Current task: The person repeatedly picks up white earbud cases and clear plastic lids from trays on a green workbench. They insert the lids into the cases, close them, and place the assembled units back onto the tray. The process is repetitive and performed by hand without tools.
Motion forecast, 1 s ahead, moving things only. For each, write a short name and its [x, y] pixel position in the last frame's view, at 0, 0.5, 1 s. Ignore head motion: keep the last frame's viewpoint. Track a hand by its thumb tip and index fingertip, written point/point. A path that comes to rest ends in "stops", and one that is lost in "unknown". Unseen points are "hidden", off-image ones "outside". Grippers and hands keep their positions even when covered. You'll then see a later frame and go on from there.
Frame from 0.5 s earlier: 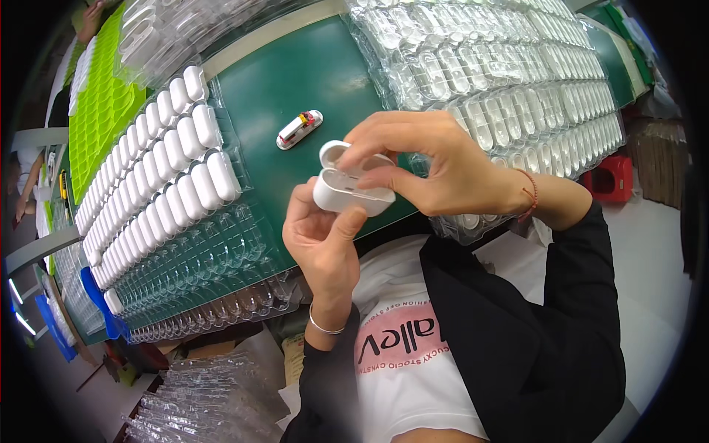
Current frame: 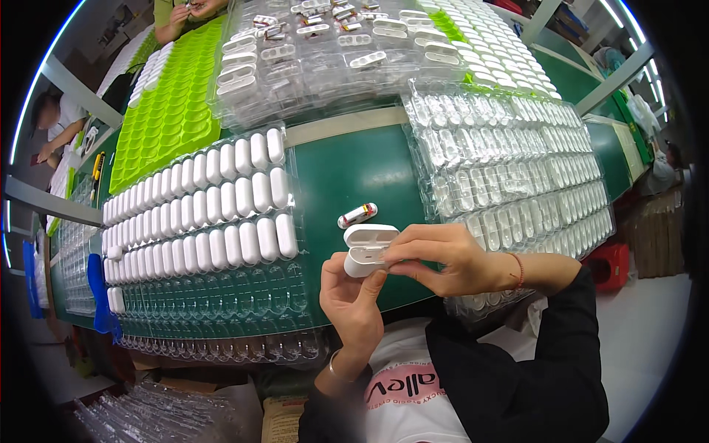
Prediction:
white earbud case with open lid: [370, 253] [400, 119] [346, 50]
left hand: [379, 272]/[357, 253] [394, 271]/[391, 261] [409, 274]/[413, 265]
right hand: [397, 272]/[391, 260] [424, 133]/[418, 126] [358, 58]/[354, 54]

